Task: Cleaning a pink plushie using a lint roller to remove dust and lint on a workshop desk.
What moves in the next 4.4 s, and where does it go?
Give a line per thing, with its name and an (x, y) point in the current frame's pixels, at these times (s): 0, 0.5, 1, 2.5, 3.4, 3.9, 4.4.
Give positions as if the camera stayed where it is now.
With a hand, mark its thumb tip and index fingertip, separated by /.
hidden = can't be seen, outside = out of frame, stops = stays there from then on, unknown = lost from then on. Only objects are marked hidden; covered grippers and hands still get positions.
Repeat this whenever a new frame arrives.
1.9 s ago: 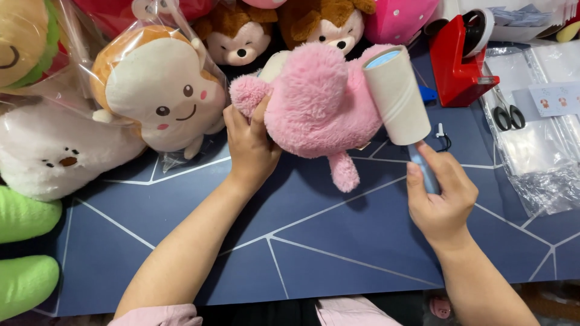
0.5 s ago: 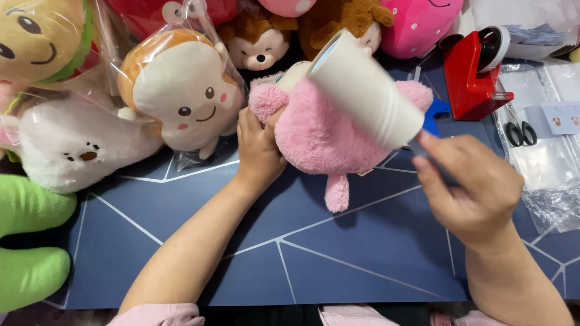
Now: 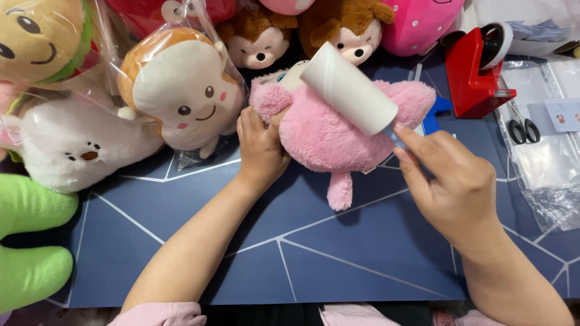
pink hooded cat plushie: (331, 131) (326, 119) (317, 121) (306, 88) (322, 105) (299, 92) (298, 92)
lint roller with blue handle: (357, 95) (399, 96) (374, 144) (330, 171) (331, 187) (353, 157) (358, 143)
left hand: (290, 132)/(287, 108) (294, 130)/(284, 106) (290, 128)/(283, 107) (256, 149)/(253, 130) (306, 137)/(304, 120) (290, 133)/(291, 120) (289, 124)/(292, 116)
right hand: (403, 148)/(398, 128) (438, 173)/(431, 140) (420, 218)/(403, 175) (357, 202)/(355, 208) (366, 187)/(370, 188) (382, 188)/(380, 188) (383, 182)/(382, 188)

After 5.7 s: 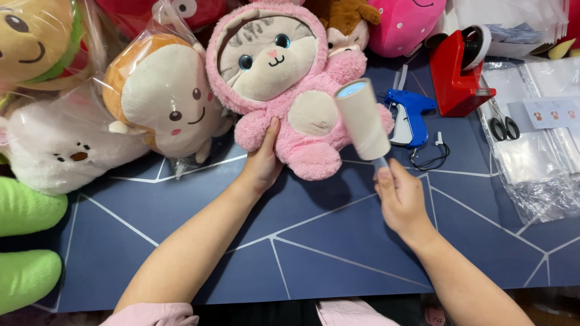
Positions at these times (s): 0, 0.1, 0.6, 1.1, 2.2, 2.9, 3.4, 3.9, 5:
pink hooded cat plushie: (288, 84) (291, 88) (298, 93) (307, 94) (318, 105) (322, 110) (328, 108) (324, 106) (319, 98)
lint roller with blue handle: (365, 125) (337, 142) (325, 162) (314, 192) (351, 170) (362, 191) (354, 162) (381, 144) (383, 96)
left hand: (276, 116)/(287, 106) (279, 118)/(289, 107) (280, 108)/(290, 113) (282, 118)/(294, 115) (282, 127)/(294, 121) (289, 134)/(295, 116) (321, 132)/(306, 122) (319, 134)/(295, 120) (314, 153)/(297, 116)
right hand: (383, 169)/(376, 184) (362, 179)/(365, 194) (357, 193)/(363, 198) (353, 210)/(366, 213) (388, 193)/(388, 198) (401, 201)/(396, 202) (384, 186)/(383, 192) (402, 179)/(394, 177) (413, 152)/(413, 131)

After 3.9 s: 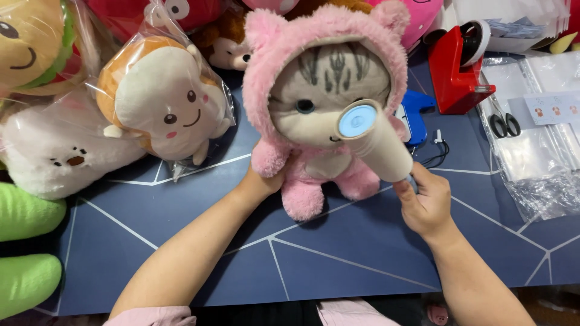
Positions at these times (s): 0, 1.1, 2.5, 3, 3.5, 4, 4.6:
pink hooded cat plushie: (322, 107) (316, 99) (309, 98) (317, 93) (320, 92) stops
lint roller with blue handle: (379, 145) (380, 97) (325, 82) (299, 129) (307, 121) (305, 138) (342, 138)
left hand: (317, 135)/(293, 121) (312, 154)/(294, 118) (300, 136)/(284, 105) (301, 139)/(287, 109) (300, 142)/(287, 113) (304, 143)/(290, 107) (297, 143)/(288, 108)
right hand: (400, 180)/(392, 178) (411, 152)/(411, 132) (383, 126)/(373, 101) (367, 155)/(348, 137) (371, 155)/(352, 130) (370, 159)/(349, 135) (413, 159)/(392, 132)

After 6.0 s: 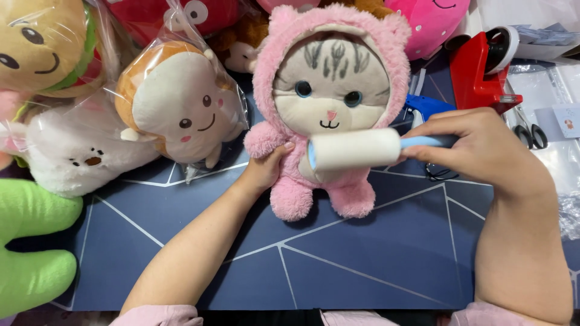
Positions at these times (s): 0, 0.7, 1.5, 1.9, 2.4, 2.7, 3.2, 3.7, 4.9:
pink hooded cat plushie: (328, 107) (328, 110) (335, 115) (312, 94) (329, 99) (326, 100) (322, 92) (318, 92) (339, 122)
lint roller with blue handle: (364, 149) (383, 77) (411, 55) (424, 42) (424, 31) (442, 47) (442, 29) (395, 39) (409, 66)
left hand: (291, 142)/(296, 124) (295, 145)/(299, 128) (308, 153)/(296, 117) (311, 145)/(290, 112) (311, 149)/(284, 113) (300, 136)/(283, 108) (307, 145)/(281, 108) (307, 141)/(285, 104) (307, 143)/(302, 119)
right hand: (408, 158)/(403, 144) (424, 110)/(427, 119) (443, 99)/(452, 113) (452, 112)/(474, 80) (456, 87)/(453, 65) (479, 122)/(493, 93) (473, 85)/(473, 66) (431, 99)/(425, 76) (463, 121)/(452, 98)

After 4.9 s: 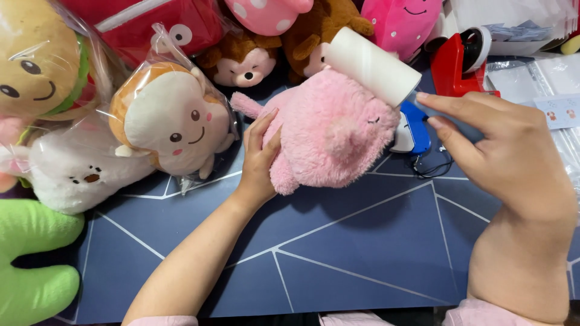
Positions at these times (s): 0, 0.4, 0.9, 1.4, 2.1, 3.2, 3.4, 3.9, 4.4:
pink hooded cat plushie: (324, 129) (333, 141) (332, 132) (316, 120) (318, 106) (299, 100) (297, 96) (303, 105) (308, 101)
lint roller with blue handle: (381, 72) (360, 128) (405, 48) (370, 69) (364, 77) (367, 80) (355, 71) (357, 74) (385, 39)
left hand: (295, 150)/(289, 128) (297, 153)/(295, 133) (297, 151)/(292, 129) (298, 152)/(280, 118) (288, 152)/(287, 120) (305, 156)/(263, 111) (300, 150)/(267, 110) (299, 153)/(274, 116) (298, 155)/(275, 118)
right hand: (435, 120)/(423, 100) (435, 162)/(415, 139) (459, 97)/(451, 78) (427, 119)/(418, 101) (426, 129)/(413, 111) (425, 133)/(421, 106) (409, 121)/(403, 95) (413, 132)/(407, 114) (420, 93)/(413, 81)

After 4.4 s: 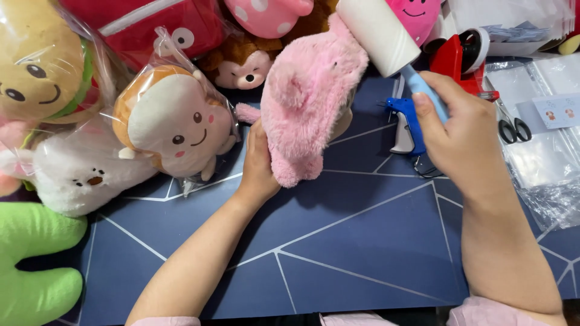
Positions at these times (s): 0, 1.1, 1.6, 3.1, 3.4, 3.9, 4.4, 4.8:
pink hooded cat plushie: (308, 101) (293, 113) (286, 114) (283, 126) (284, 128) (288, 128) (287, 126) (300, 113)
lint roller with blue handle: (383, 40) (376, 61) (424, 38) (344, 70) (372, 50) (348, 65) (347, 70) (416, 54)
left hand: (298, 155)/(276, 119) (288, 153)/(266, 116) (266, 152)/(262, 128) (256, 152)/(256, 153) (257, 153)/(256, 155) (260, 153)/(258, 147) (258, 160)/(267, 151) (271, 163)/(270, 146)
right hand: (419, 93)/(411, 81) (411, 104)/(403, 101) (452, 90)/(450, 84) (386, 121)/(382, 133) (410, 101)/(411, 122) (389, 108)/(395, 127) (381, 112)/(401, 135) (449, 115)/(440, 128)

